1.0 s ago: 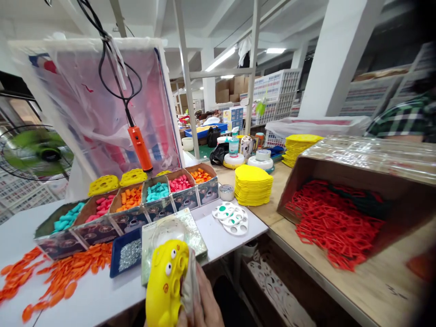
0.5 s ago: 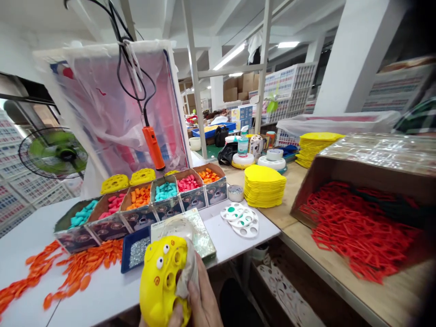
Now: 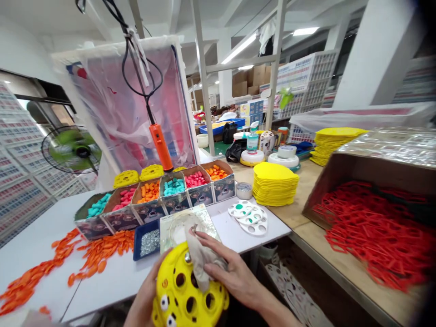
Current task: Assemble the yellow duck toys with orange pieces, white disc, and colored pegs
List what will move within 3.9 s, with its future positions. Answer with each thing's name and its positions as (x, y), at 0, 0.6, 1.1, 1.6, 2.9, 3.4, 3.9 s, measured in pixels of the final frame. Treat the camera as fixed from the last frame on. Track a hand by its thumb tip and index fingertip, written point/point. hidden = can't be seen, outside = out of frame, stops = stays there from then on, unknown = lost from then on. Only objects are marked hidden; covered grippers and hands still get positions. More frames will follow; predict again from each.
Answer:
yellow duck toy shell: (189, 291) (194, 290) (194, 294) (176, 270) (179, 273) (195, 281) (213, 289)
gray wiping cloth: (202, 257) (207, 263) (196, 249) (219, 285) (194, 243) (288, 263) hidden
left hand: (170, 278)/(170, 255) (196, 288)/(186, 266) (201, 291)/(186, 268) (169, 275)/(156, 256) (174, 268)/(176, 254) unknown
right hand: (207, 266)/(199, 239) (213, 262)/(205, 243) (206, 262)/(195, 243) (213, 300)/(213, 268) (201, 278)/(186, 261) (287, 246)/(276, 234) (275, 225)/(270, 216)

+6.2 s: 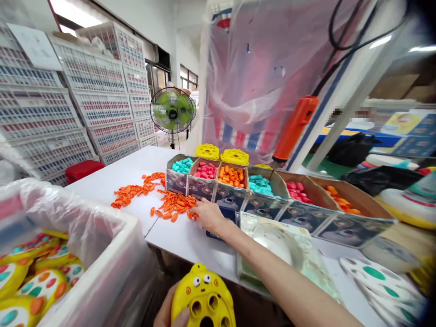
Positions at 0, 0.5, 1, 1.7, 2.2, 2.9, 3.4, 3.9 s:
yellow duck toy shell: hidden hidden hidden outside outside outside outside (228, 312)
orange oval plastic piece: hidden hidden (202, 228) (232, 289) (238, 293) (246, 304) (245, 293) (245, 277)
right hand: (198, 215)/(193, 217) (184, 211)/(182, 215) (205, 222)/(203, 223) (238, 292)/(235, 290) (240, 295)/(239, 284) (249, 312)/(241, 289) (253, 298)/(240, 263) (252, 284)/(247, 256)

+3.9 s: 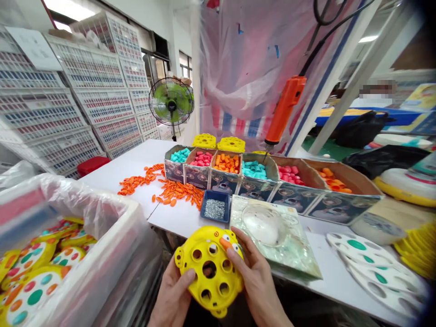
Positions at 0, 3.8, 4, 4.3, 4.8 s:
yellow duck toy shell: (209, 269) hidden (397, 307) (386, 312) outside
orange oval plastic piece: (226, 244) hidden (409, 276) (401, 280) (405, 292)
right hand: (229, 248)/(231, 229) outside outside outside outside

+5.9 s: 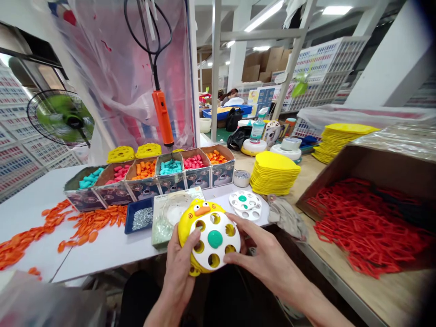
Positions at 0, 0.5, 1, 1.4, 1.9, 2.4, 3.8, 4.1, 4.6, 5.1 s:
yellow duck toy shell: (206, 234) (203, 232) (199, 240) (205, 254) (203, 267) (205, 255) (204, 247) (205, 246) (200, 254) (180, 274)
orange oval plastic piece: (202, 210) (198, 209) (189, 214) (201, 229) (202, 244) (203, 230) (207, 219) (208, 221) (201, 229) (178, 249)
white perforated disc with green center: (215, 239) (210, 237) (199, 248) (209, 267) (204, 283) (205, 267) (202, 252) (203, 253) (200, 264) (181, 286)
left hand: (201, 227)/(191, 216) (198, 226)/(188, 214) (189, 232)/(182, 221) (198, 248)/(182, 225) (194, 260)/(180, 233) (196, 250)/(181, 224) (209, 283)/(174, 223) (204, 272)/(179, 229) (186, 266)/(179, 235) (170, 286)/(176, 246)
right hand: (225, 255)/(224, 216) (222, 251)/(223, 215) (227, 254)/(215, 224) (227, 243)/(215, 228) (225, 263)/(211, 240) (224, 247)/(217, 235) (225, 244)/(219, 227) (223, 244)/(218, 225) (221, 251)/(215, 226) (202, 264)/(193, 237)

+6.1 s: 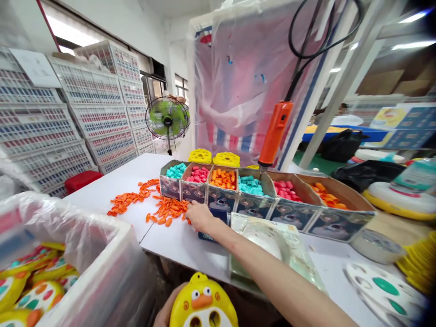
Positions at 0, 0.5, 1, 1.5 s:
orange oval plastic piece: hidden hidden (226, 248) (261, 295)
right hand: (187, 220)/(188, 220) (184, 209)/(183, 207) (232, 245)/(230, 242) (274, 299)/(267, 293)

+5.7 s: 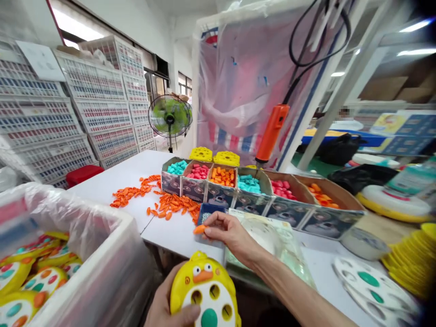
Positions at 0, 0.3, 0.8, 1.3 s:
yellow duck toy shell: hidden (227, 316) (232, 322) outside
orange oval plastic piece: hidden (228, 295) (242, 307) (252, 322)
orange oval plastic piece: (200, 229) (223, 272) (239, 283) (248, 293)
right hand: (203, 233)/(204, 228) (230, 272)/(222, 266) (243, 288)/(233, 280) (244, 297)/(233, 289)

